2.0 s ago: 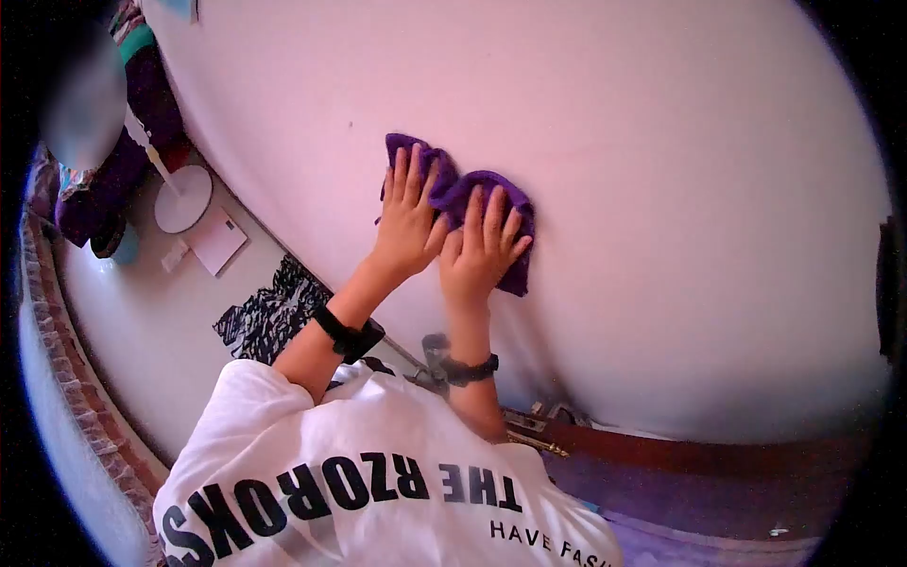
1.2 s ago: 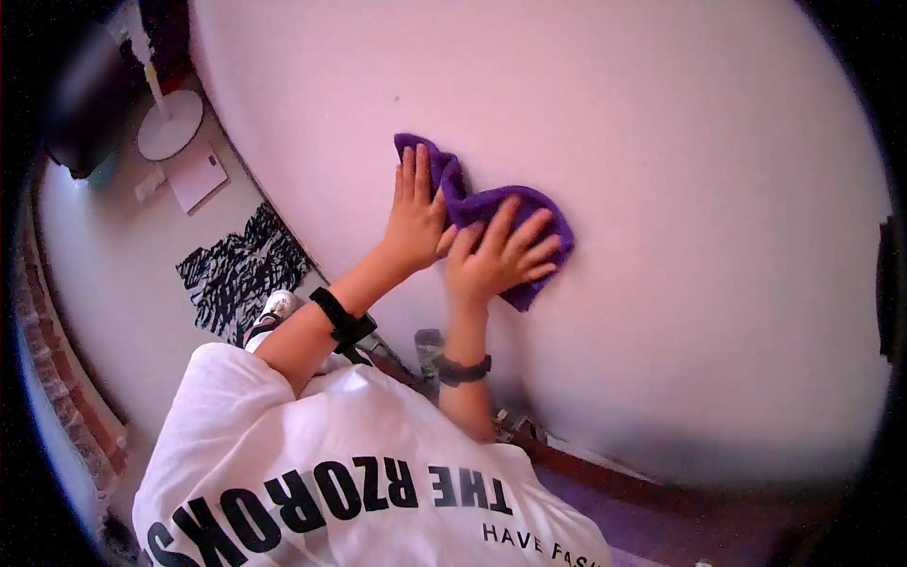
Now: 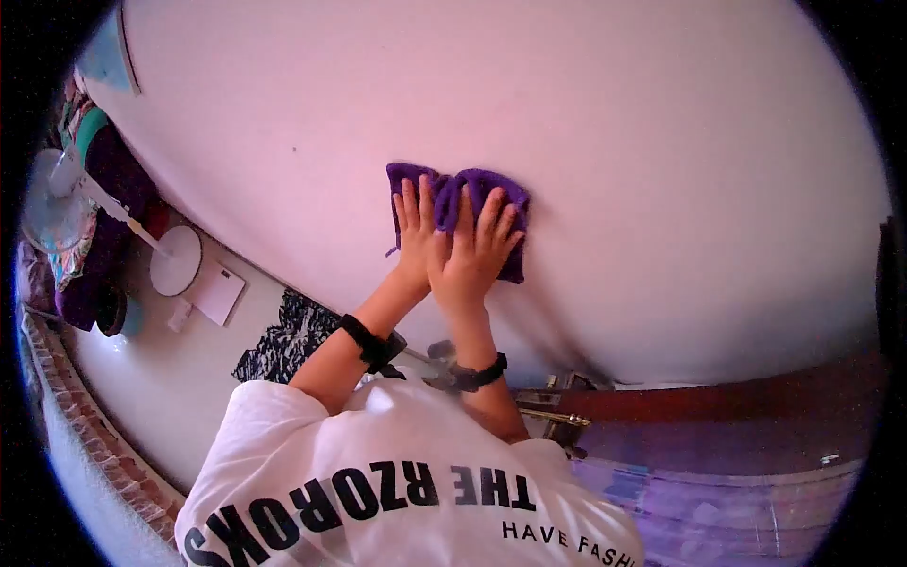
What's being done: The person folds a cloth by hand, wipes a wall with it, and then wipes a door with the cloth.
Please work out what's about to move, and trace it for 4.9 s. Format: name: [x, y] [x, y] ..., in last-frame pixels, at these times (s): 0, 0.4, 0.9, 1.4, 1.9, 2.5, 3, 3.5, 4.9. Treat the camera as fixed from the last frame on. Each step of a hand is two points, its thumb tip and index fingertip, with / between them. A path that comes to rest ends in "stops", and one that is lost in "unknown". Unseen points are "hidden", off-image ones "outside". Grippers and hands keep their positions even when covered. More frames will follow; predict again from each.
purple cloth: [459, 210] [429, 226] [530, 234] [548, 233] [435, 227] [367, 173] [447, 160] [487, 268] [650, 431]
left hand: [471, 230]/[462, 188] [449, 246]/[432, 202] [521, 261]/[536, 218] [521, 234]/[523, 183] [433, 242]/[419, 197] [360, 190]/[336, 149] [448, 193]/[454, 135] [469, 291]/[484, 264] [638, 438]/[670, 426]
right hand: [441, 231]/[467, 191] [412, 250]/[426, 209] [510, 260]/[562, 235] [562, 260]/[610, 235] [419, 239]/[440, 205] [346, 186]/[331, 146] [450, 187]/[472, 140] [489, 285]/[515, 265] [633, 439]/[665, 431]

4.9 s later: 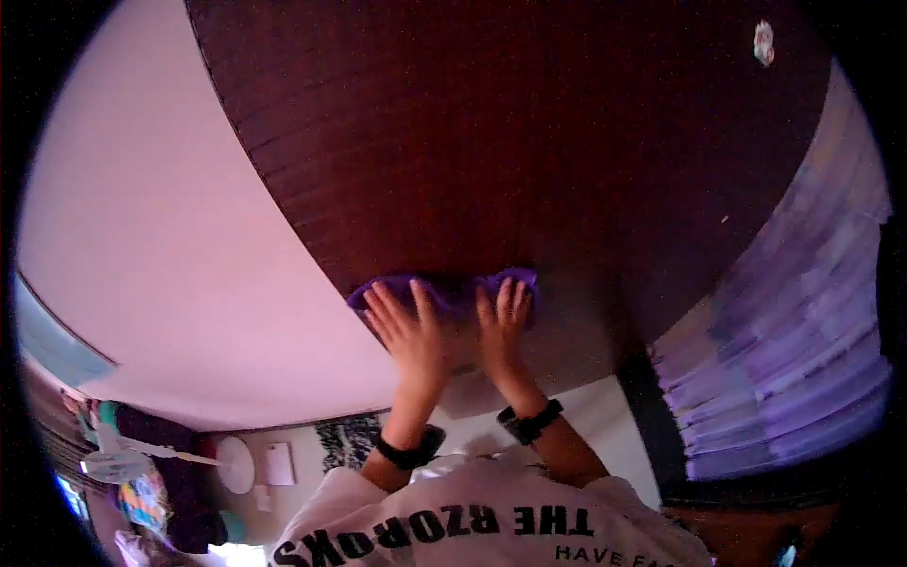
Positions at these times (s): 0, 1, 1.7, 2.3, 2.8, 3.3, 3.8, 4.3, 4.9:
purple cloth: [446, 298] [452, 295] [505, 261] [426, 292] [418, 296] [461, 274] [593, 271] [544, 266] [450, 284]
left hand: [443, 313]/[409, 279] [445, 309]/[423, 276] [489, 279]/[503, 236] [413, 316]/[406, 280] [409, 322]/[388, 290] [459, 316]/[417, 276] [593, 286]/[576, 253] [542, 293]/[520, 254] [455, 296]/[411, 269]
right hand: [472, 316]/[478, 283] [463, 295]/[463, 262] [511, 272]/[521, 238] [426, 308]/[428, 276] [411, 321]/[412, 302] [472, 291]/[462, 252] [591, 282]/[597, 252] [557, 286]/[565, 247] [467, 298]/[441, 272]

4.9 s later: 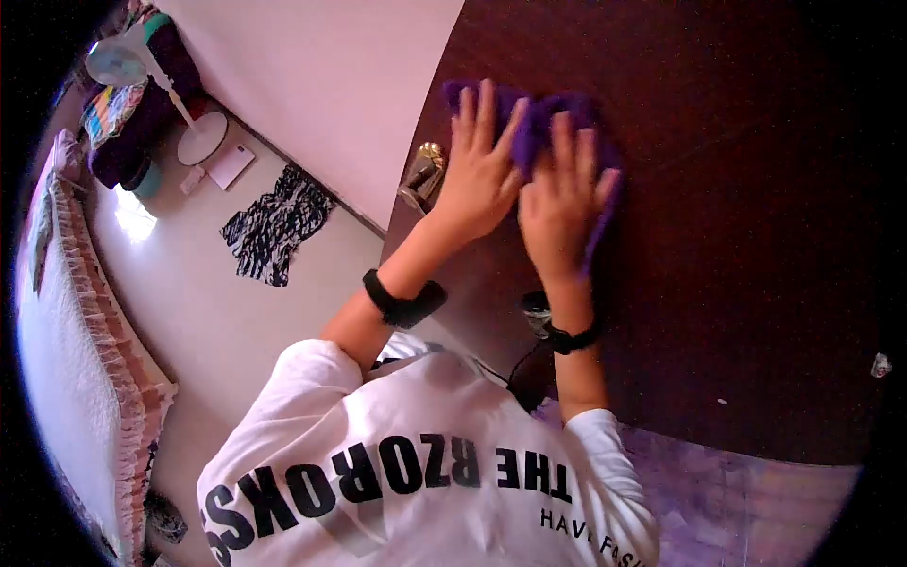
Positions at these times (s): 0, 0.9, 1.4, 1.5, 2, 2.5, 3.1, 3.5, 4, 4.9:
purple cloth: [533, 149] [547, 174] [615, 288] [605, 290] [664, 200] [557, 229] [585, 193] [541, 173] [561, 168] [525, 158]
left hand: [523, 162]/[524, 103] [534, 182]/[528, 124] [585, 280]/[617, 258] [579, 286]/[608, 261] [631, 193]/[628, 118] [563, 239]/[549, 184] [563, 192]/[569, 134] [527, 180]/[552, 132] [538, 161]/[558, 114] [514, 175]/[522, 124]
right hand: [531, 174]/[540, 133] [546, 187]/[552, 149] [620, 297]/[662, 293] [607, 306]/[651, 305] [672, 231]/[729, 218] [550, 258]/[582, 233] [589, 205]/[625, 172] [546, 209]/[557, 171] [560, 206]/[583, 167] [521, 188]/[535, 150]

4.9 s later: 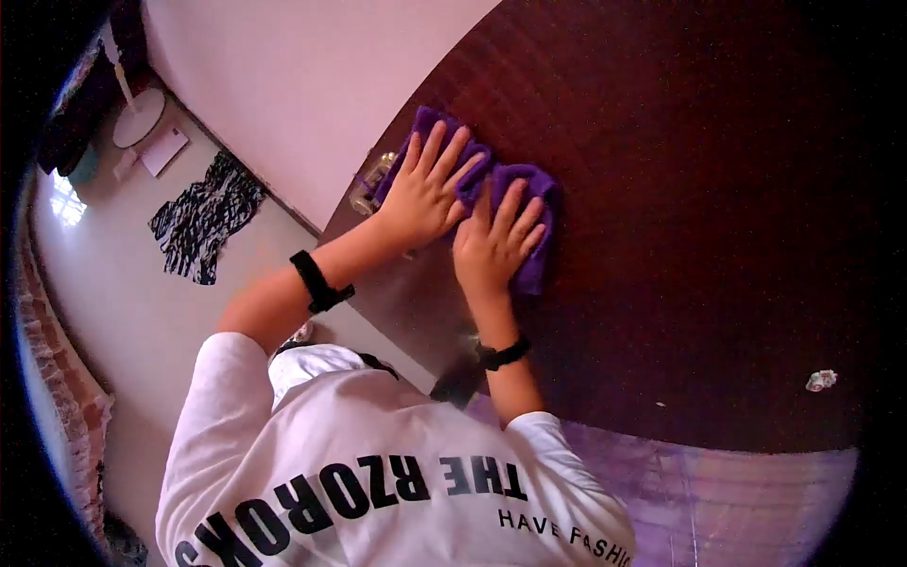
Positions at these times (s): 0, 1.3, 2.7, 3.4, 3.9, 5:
purple cloth: [479, 184] [553, 186] [524, 205] [565, 238] [633, 285] [609, 372]
left hand: [467, 199]/[482, 152] [545, 200]/[581, 161] [518, 208]/[547, 169] [534, 217]/[558, 179] [607, 265]/[640, 231] [598, 365]/[625, 356]
right hand: [471, 211]/[491, 178] [556, 219]/[583, 195] [515, 244]/[552, 220] [562, 275]/[608, 274] [640, 307]/[679, 314] [609, 382]/[631, 390]

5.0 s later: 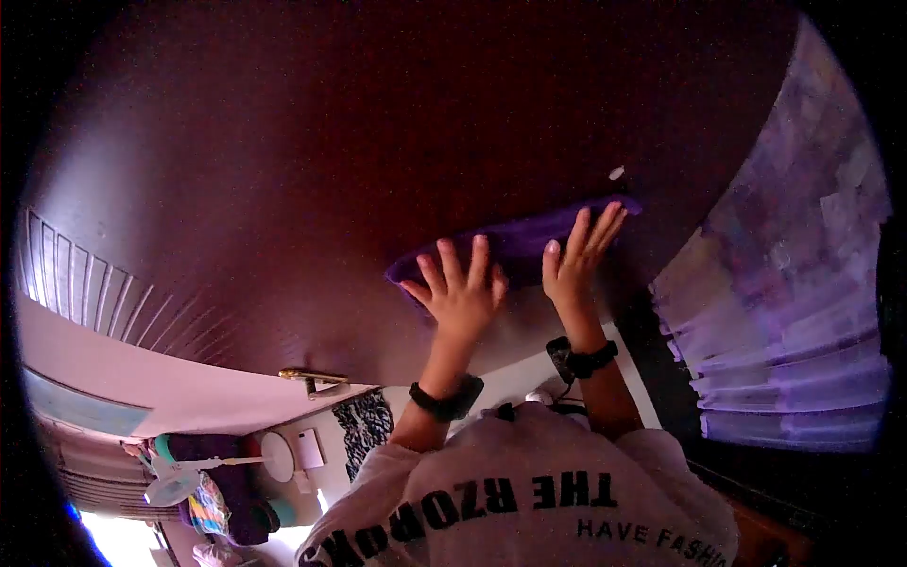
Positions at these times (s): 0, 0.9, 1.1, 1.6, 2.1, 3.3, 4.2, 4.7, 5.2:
purple cloth: [516, 249] [461, 283] [347, 291] [262, 348] [205, 337] [53, 271] [67, 284] [160, 316] [95, 262]
left hand: [497, 264]/[479, 233] [440, 302]/[426, 277] [340, 307]/[301, 281] [258, 354]/[223, 353] [204, 331]/[164, 323] unknown
right hand: [551, 240]/[581, 205] [502, 261]/[546, 225] [381, 274]/[404, 222] [259, 338]/[228, 315] [214, 321]/[175, 290] unknown

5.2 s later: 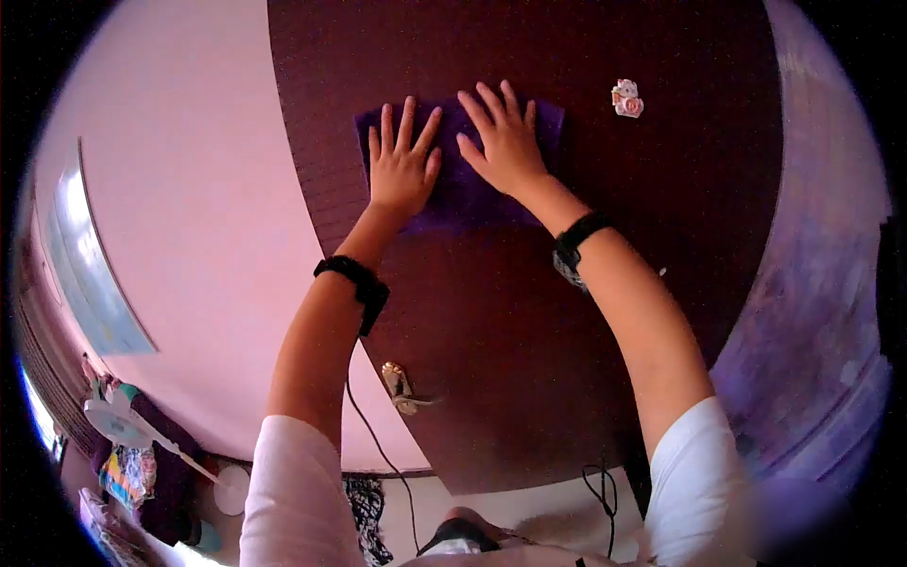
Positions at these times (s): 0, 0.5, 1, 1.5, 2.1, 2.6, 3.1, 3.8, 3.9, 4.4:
purple cloth: [458, 163] [467, 213] [443, 199] [447, 174] [482, 203] [542, 283] [560, 289] [393, 220] [394, 235] [394, 319]
left hand: [436, 148]/[439, 110] [445, 212]/[447, 172] [414, 201]/[423, 162] [431, 178]/[426, 138] [468, 220]/[471, 176] [521, 294]/[543, 266] [537, 294]/[570, 265] [390, 227]/[369, 194] [383, 246]/[357, 215] [393, 331]/[367, 313]
right hand: [462, 146]/[460, 104] [497, 209]/[480, 182] [478, 202]/[448, 177] [472, 154]/[456, 121] [497, 204]/[493, 167] [559, 291]/[561, 260] [591, 297]/[589, 271] [418, 199]/[392, 173] [407, 214]/[380, 191] [394, 319]/[371, 302]

